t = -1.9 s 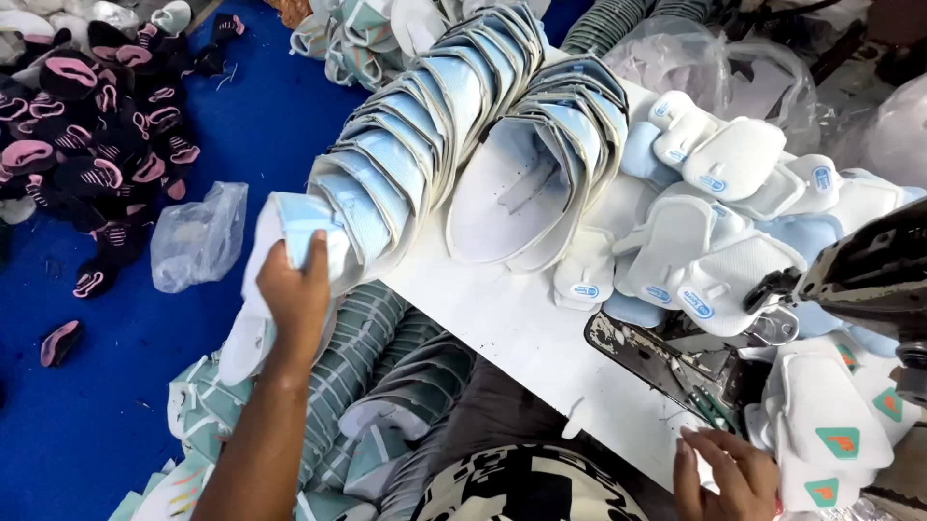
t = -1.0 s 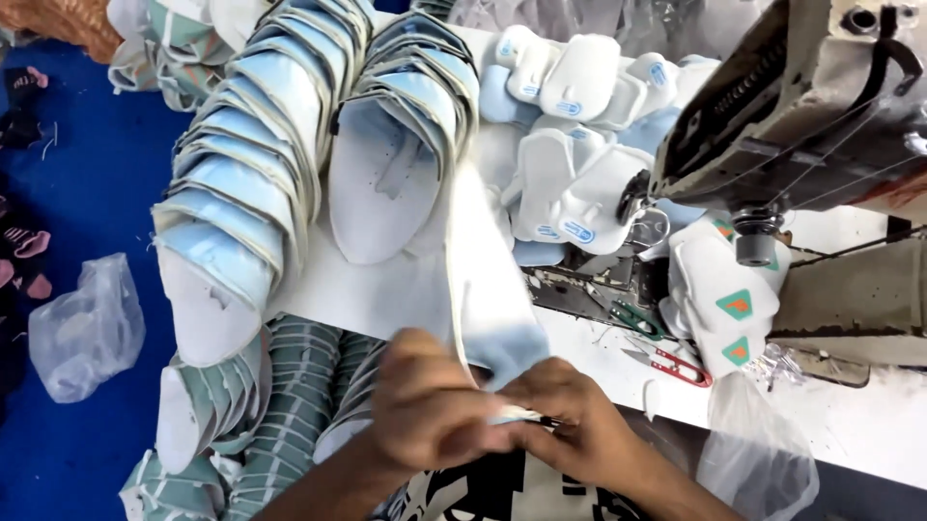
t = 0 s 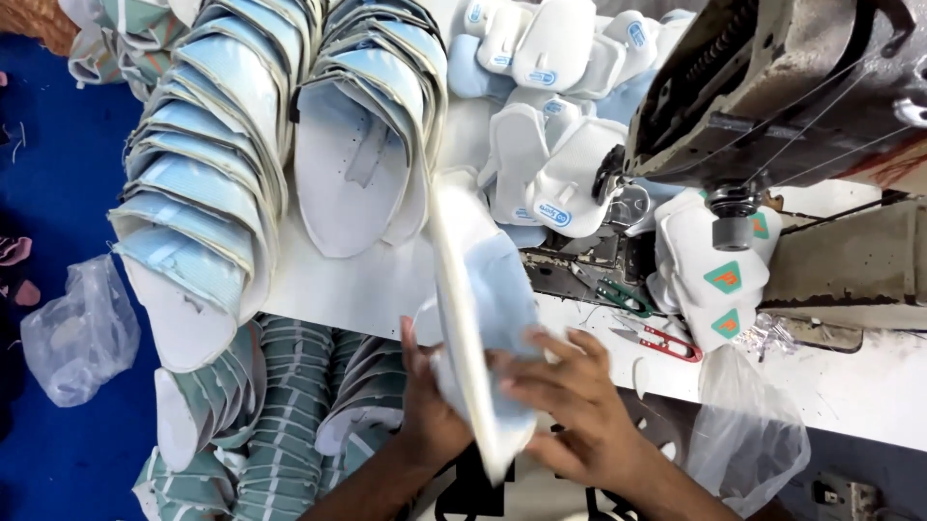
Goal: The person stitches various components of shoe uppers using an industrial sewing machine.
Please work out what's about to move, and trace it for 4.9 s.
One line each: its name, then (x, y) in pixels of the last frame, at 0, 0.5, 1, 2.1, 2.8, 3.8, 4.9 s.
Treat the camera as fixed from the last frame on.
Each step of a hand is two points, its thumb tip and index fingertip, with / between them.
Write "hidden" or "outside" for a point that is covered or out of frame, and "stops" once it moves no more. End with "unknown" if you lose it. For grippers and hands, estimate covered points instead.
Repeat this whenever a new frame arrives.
light blue and white shoe upper: (481, 326) (515, 279) (557, 294) (546, 235) (563, 205) (571, 202) (564, 190)
left hand: (500, 391)/(431, 361) (565, 383)/(554, 328) (650, 386)/(608, 311) (611, 306)/(566, 242) (572, 207)/(573, 167) (578, 193)/(590, 166) (571, 188)/(578, 163)
right hand: (516, 434)/(509, 382) (578, 330)/(557, 326) (631, 293)/(627, 292) (612, 260)/(617, 259) (593, 228)/(607, 210) outside (595, 105)/(644, 77)

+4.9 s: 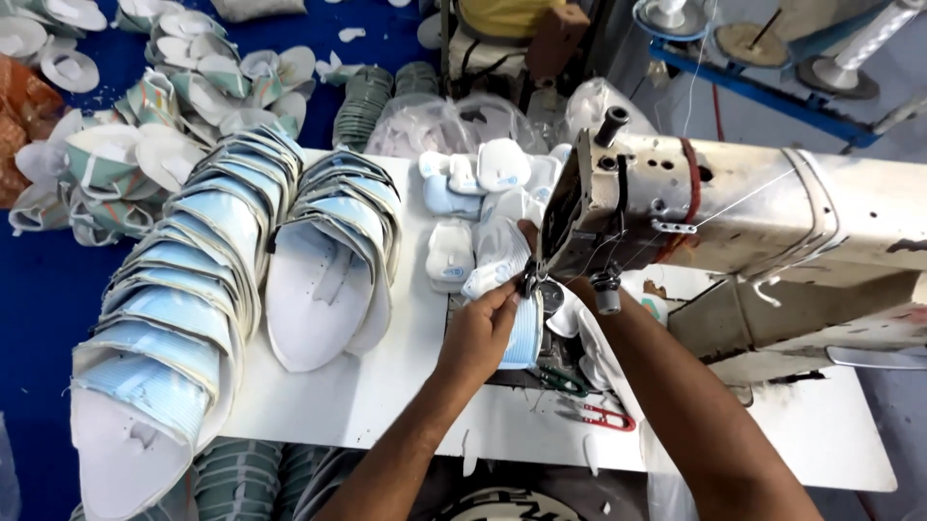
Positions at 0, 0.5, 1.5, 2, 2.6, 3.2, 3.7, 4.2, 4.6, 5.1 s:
light blue and white shoe upper: (510, 297) (511, 295) (513, 323) (488, 326) stops
bunch of white and blue shoe tongues: (478, 185) (478, 185) (478, 185) (478, 185) (472, 190) (477, 190) (466, 181) (472, 188) (496, 154) (460, 211)
left hand: (516, 295)/(519, 276) (517, 300)/(519, 284) (510, 304)/(506, 278) (503, 286)/(493, 285) (529, 254)/(516, 256) (552, 233)/(552, 207) (543, 214)/(543, 197) (523, 210)/(523, 209) (490, 175)/(458, 143) (427, 387)/(424, 384)
right hand: (528, 228)/(561, 207) (583, 197)/(560, 201) (566, 414)/(569, 403) (557, 409)/(559, 405) (565, 405)/(567, 399) (594, 406)/(584, 403) (555, 278)/(552, 293) (541, 273)/(563, 295) (558, 288)/(563, 311) (559, 373)/(566, 377)

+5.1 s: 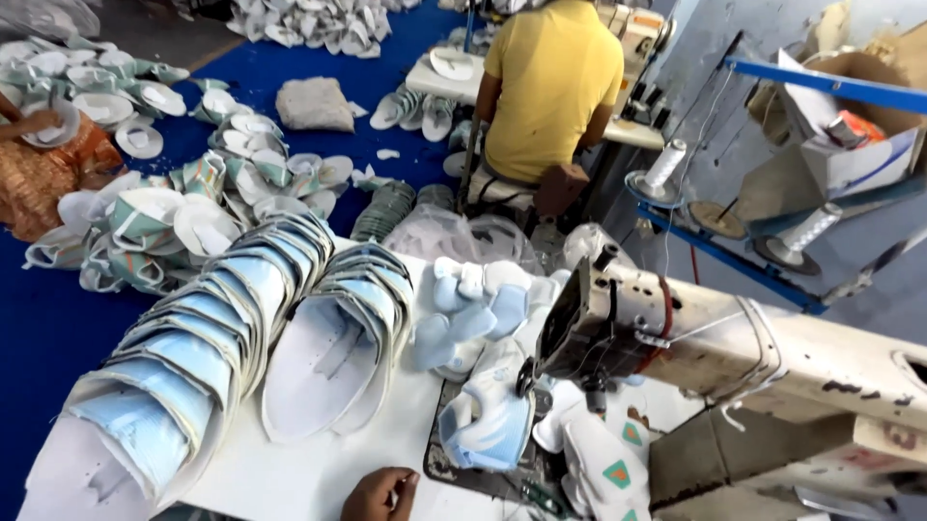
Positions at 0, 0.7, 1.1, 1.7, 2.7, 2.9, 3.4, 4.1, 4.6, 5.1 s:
light blue and white shoe upper: (488, 420) (488, 420) (488, 420) (495, 447) (501, 399) (511, 398) (493, 420) (504, 406) (486, 382) (489, 386)
left hand: (416, 476)/(412, 472) (441, 480)/(433, 479) (438, 461)/(425, 422) (505, 412)/(509, 379) (502, 405)/(509, 368) (515, 384)/(517, 354) (517, 348)/(513, 340) (514, 445)/(502, 386) (461, 399)/(478, 377) (459, 429)/(457, 388)
right hand: (546, 492)/(553, 498) outside/(563, 512) (509, 508)/(527, 472) outside/(472, 506) (513, 451)/(502, 435) (581, 494)/(576, 474) (830, 517)/(819, 508) (904, 494)/outside (908, 503)/(892, 507) outside/(887, 506)

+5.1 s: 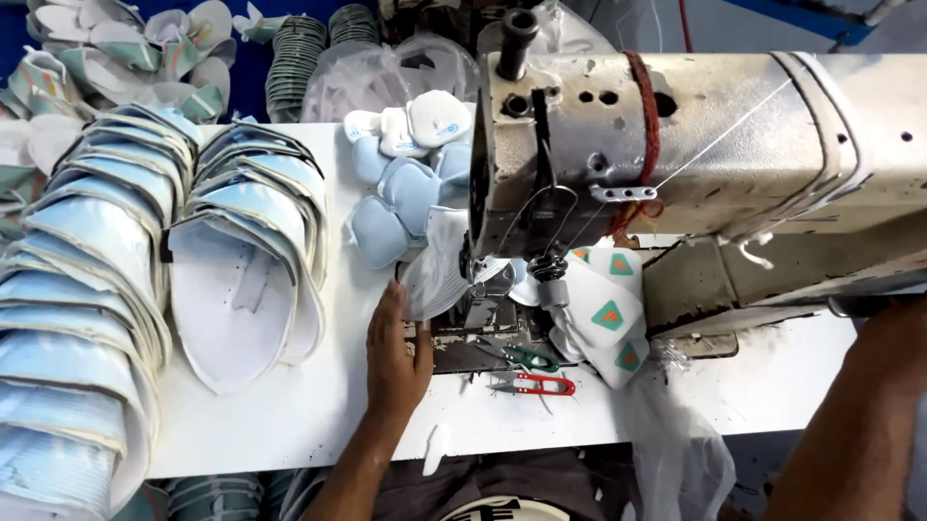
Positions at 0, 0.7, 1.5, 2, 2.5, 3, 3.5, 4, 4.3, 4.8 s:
light blue and white shoe upper: (439, 268) (433, 267) (430, 282) (439, 275) (424, 284) (424, 291) (429, 282) (433, 275) (433, 269) (440, 263)
right hand: outside/(902, 252) outside/(900, 252) outside outside outside outside outside outside (627, 357)/(635, 347) (498, 262)/(498, 244)

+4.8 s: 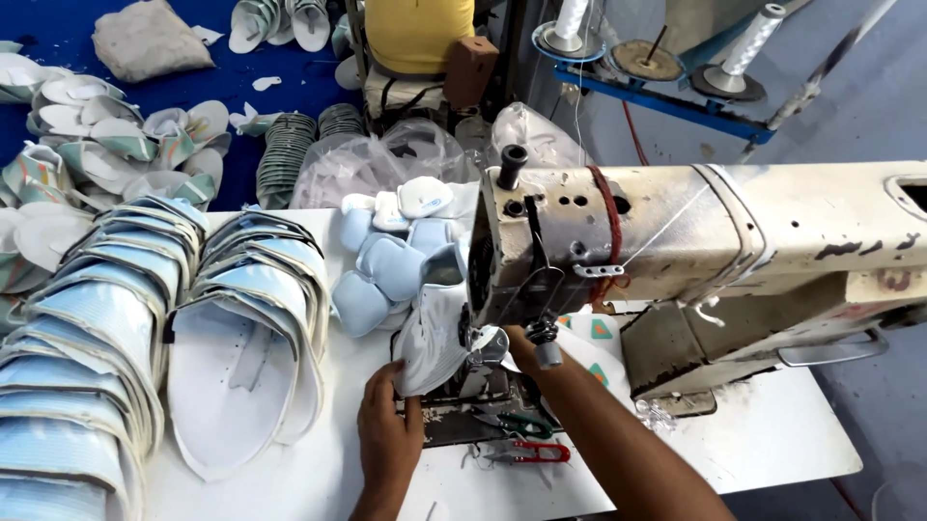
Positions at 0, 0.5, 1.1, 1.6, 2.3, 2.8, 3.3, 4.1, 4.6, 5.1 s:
light blue and white shoe upper: (435, 326) (440, 331) (437, 333) (455, 318) stops
light blue and white shoe upper: hidden hidden outside outside (332, 460) (409, 453) (440, 407) (463, 353) (458, 362) (464, 363)
bunch of white and blue shoe tongues: (398, 249) (396, 227) (423, 212) hidden hidden hidden hidden hidden hidden hidden
left hand: (413, 389)/(397, 362) (411, 388)/(399, 356) (409, 405)/(393, 370) (169, 485)/outside outside outside (501, 480)/(476, 433) (483, 380)/(474, 349) (456, 334)/(460, 317) (464, 353)/(466, 334)
right hand: (485, 322)/(484, 304) (482, 339)/(484, 310) (524, 377)/(534, 348) unknown

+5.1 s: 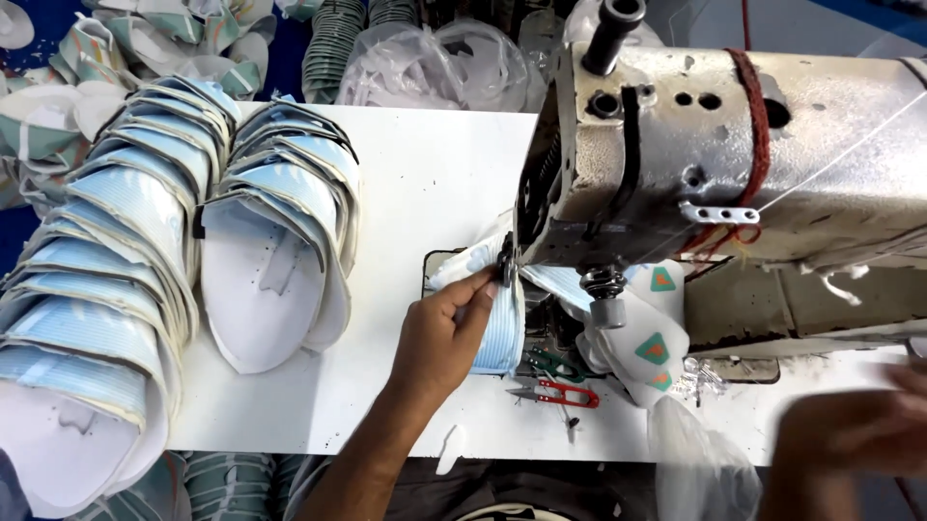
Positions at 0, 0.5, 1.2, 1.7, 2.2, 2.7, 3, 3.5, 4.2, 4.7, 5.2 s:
light blue and white shoe upper: (558, 282) (475, 231) (485, 188) (494, 150) stops
light blue and white shoe upper: (490, 304) (497, 311) (496, 302) (489, 299) (478, 337) (483, 293) (482, 267) (481, 254) (477, 252) (496, 260) (519, 231)
left hand: (491, 292)/(495, 271) (500, 302)/(503, 278) (497, 294)/(501, 273) (493, 305)/(494, 269) (482, 293)/(493, 267) (467, 312)/(449, 259) (479, 313)/(477, 266) (487, 238)/(482, 214) (483, 226)/(479, 206) (478, 241)/(475, 207) (105, 381)/(59, 401)
right hand: (841, 396)/(861, 379) (528, 211)/(532, 203) (542, 208)/(542, 212) (571, 271)/(564, 282) (472, 423)/(462, 404) (486, 358)/(479, 355) (494, 328)/(482, 328) (749, 364)/(753, 357) (846, 376)/(861, 355) (565, 417)/(567, 415) (556, 396)/(559, 392)

